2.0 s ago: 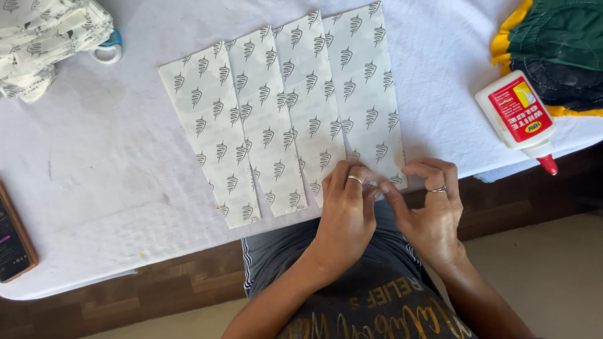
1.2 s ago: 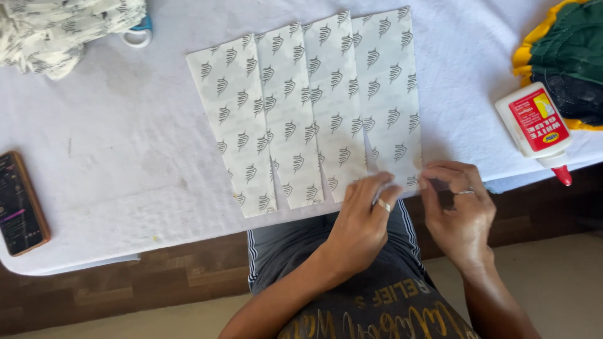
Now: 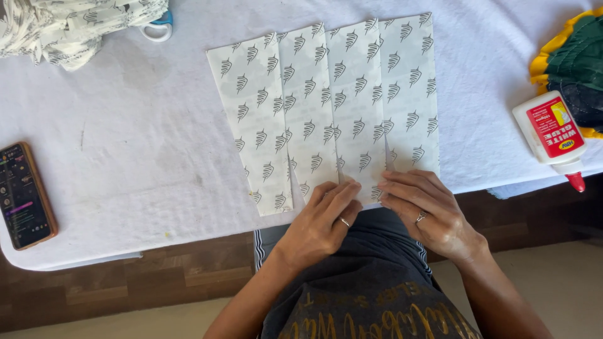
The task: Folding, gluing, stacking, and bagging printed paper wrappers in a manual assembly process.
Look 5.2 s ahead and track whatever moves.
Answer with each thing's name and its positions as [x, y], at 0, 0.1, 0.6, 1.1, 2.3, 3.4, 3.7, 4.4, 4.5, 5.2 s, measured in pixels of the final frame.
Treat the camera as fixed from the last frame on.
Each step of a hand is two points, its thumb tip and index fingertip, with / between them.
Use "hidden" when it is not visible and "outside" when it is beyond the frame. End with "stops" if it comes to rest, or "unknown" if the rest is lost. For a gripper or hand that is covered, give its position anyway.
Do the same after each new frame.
left hand: [357, 204]/[356, 203] [357, 204]/[356, 205] [355, 198]/[355, 199] [358, 199]/[356, 197] [351, 200]/[357, 192] [311, 210]/[308, 211] [312, 214]/[311, 214] [313, 207]/[309, 210] [313, 206]/[308, 208] [316, 198]/[311, 198]
right hand: [382, 194]/[381, 195] [384, 195]/[382, 197] [382, 195]/[385, 199] [378, 193]/[382, 191] [386, 184]/[381, 182] [330, 204]/[331, 204] [337, 205]/[337, 207] [336, 198]/[340, 203] [334, 198]/[336, 201] [339, 191]/[333, 193]

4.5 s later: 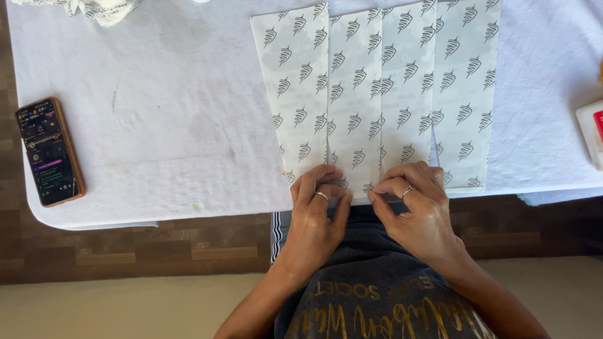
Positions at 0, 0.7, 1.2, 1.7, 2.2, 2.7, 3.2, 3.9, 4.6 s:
left hand: [348, 193]/[343, 195] [352, 186]/[348, 185] [335, 196]/[341, 194] [293, 195]/[292, 186] [296, 197]/[292, 198] [296, 199]/[293, 200] [300, 195]/[292, 202] [293, 194]/[287, 194] [294, 193]/[281, 188]
right hand: [371, 188]/[374, 191] [379, 181]/[373, 182] [378, 183]/[372, 184] [316, 188]/[313, 182] [317, 193]/[318, 194] [318, 193]/[323, 198] [319, 189]/[322, 196] [325, 187]/[319, 193] [323, 188]/[322, 191]

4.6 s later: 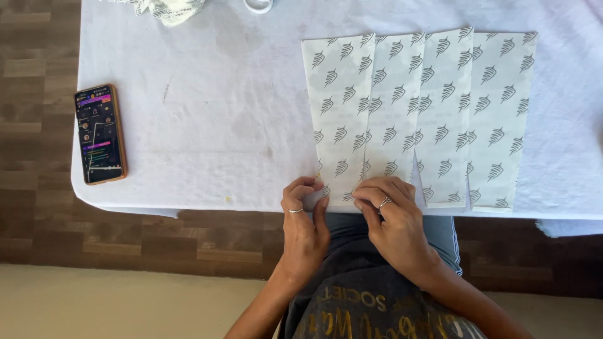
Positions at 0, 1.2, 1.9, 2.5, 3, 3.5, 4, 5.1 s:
leaf-printed paper wrapper: [498, 121] [498, 121] [498, 121] [498, 121] [498, 121] [475, 129] hidden hidden
leaf-printed paper wrapper: [340, 121] [339, 124] [339, 124] [339, 124] [339, 124] [348, 126] [396, 130] [397, 139]
left hand: [326, 198]/[315, 191] [281, 209]/[275, 205] [276, 215]/[272, 199] [252, 206]/[253, 213] [233, 209]/[249, 211] [341, 131]/[317, 120] [383, 143]/[360, 121] [354, 124]/[333, 94]
right hand: [355, 195]/[355, 198] [295, 208]/[298, 206] [294, 214]/[286, 205] [310, 204]/[315, 212] [364, 194]/[360, 202] [466, 132]/[501, 130] [404, 155]/[457, 96] [488, 157]/[491, 160]

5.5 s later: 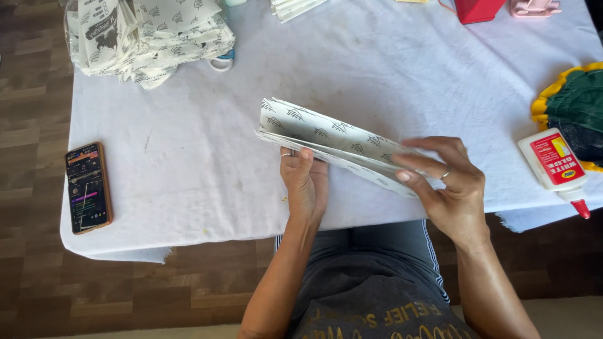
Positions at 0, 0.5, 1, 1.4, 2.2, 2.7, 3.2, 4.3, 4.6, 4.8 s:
leaf-printed paper wrapper: [339, 155] [349, 162] [359, 173] [360, 169] outside outside outside hidden hidden hidden
thick stack of printed paper wrappers: [297, 8] [297, 8] [297, 8] [297, 8] [297, 8] [297, 8] outside outside outside outside
left hand: [306, 148]/[292, 125] [306, 158]/[274, 132] [313, 180]/[296, 142] [312, 172]/[307, 146] outside [292, 0]/outside [291, 0]/outside outside outside [383, 13]/outside
right hand: [400, 174]/[403, 155] [408, 175]/[432, 144] [418, 177]/[441, 142] [425, 171]/[427, 164] outside outside outside outside outside outside

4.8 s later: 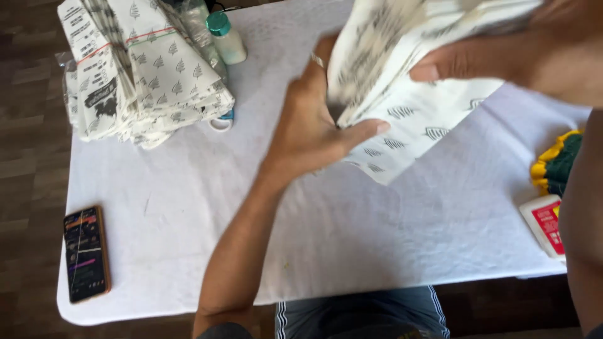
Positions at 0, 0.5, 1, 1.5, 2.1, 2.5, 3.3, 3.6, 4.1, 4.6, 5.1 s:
thick stack of printed paper wrappers: [415, 85] [437, 258] [428, 303] [406, 301] [417, 272] [417, 268] [414, 308] [423, 259] [405, 247] [390, 231] [396, 281]
left hand: [384, 121]/[353, 49] [407, 255]/[347, 171] [396, 227]/[340, 165] [408, 259]/[343, 181] [404, 280]/[331, 189] [386, 252]/[340, 191] [400, 293]/[329, 199] [399, 285]/[345, 207] [387, 282]/[326, 207] [376, 268]/[316, 208] [376, 273]/[319, 212]
right hand: [416, 66]/[415, 37] [388, 236]/[399, 205] [406, 219]/[436, 170] [422, 290]/[444, 173] [382, 280]/[410, 177] [387, 235]/[416, 180] outside/[485, 224] [389, 278]/[404, 212] [368, 264]/[369, 231] [367, 270]/[381, 208] outside/[427, 245]

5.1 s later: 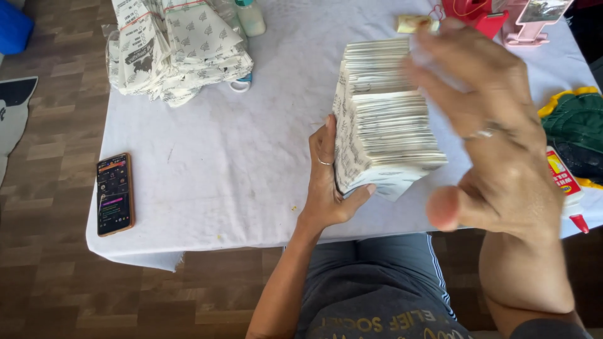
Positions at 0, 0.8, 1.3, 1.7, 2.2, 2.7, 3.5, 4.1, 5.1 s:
thick stack of printed paper wrappers: [384, 121] [386, 123] [403, 130] [403, 134] [398, 121] [407, 117] [388, 168] [383, 164] [399, 180]
left hand: [375, 184]/[326, 119] [378, 183]/[328, 116] [391, 193]/[342, 122] [391, 193]/[350, 127] [386, 181]/[331, 113] [392, 182]/[335, 114] [369, 189]/[363, 182] [374, 186]/[351, 200] [409, 202]/[398, 177]
right hand: [443, 215]/[408, 78] [366, 208]/[378, 165] [384, 201]/[437, 123] [371, 194]/[392, 156] [375, 178]/[401, 135] [378, 193]/[399, 146] [403, 200]/[395, 182] [413, 181]/[426, 154] [402, 187]/[406, 169]

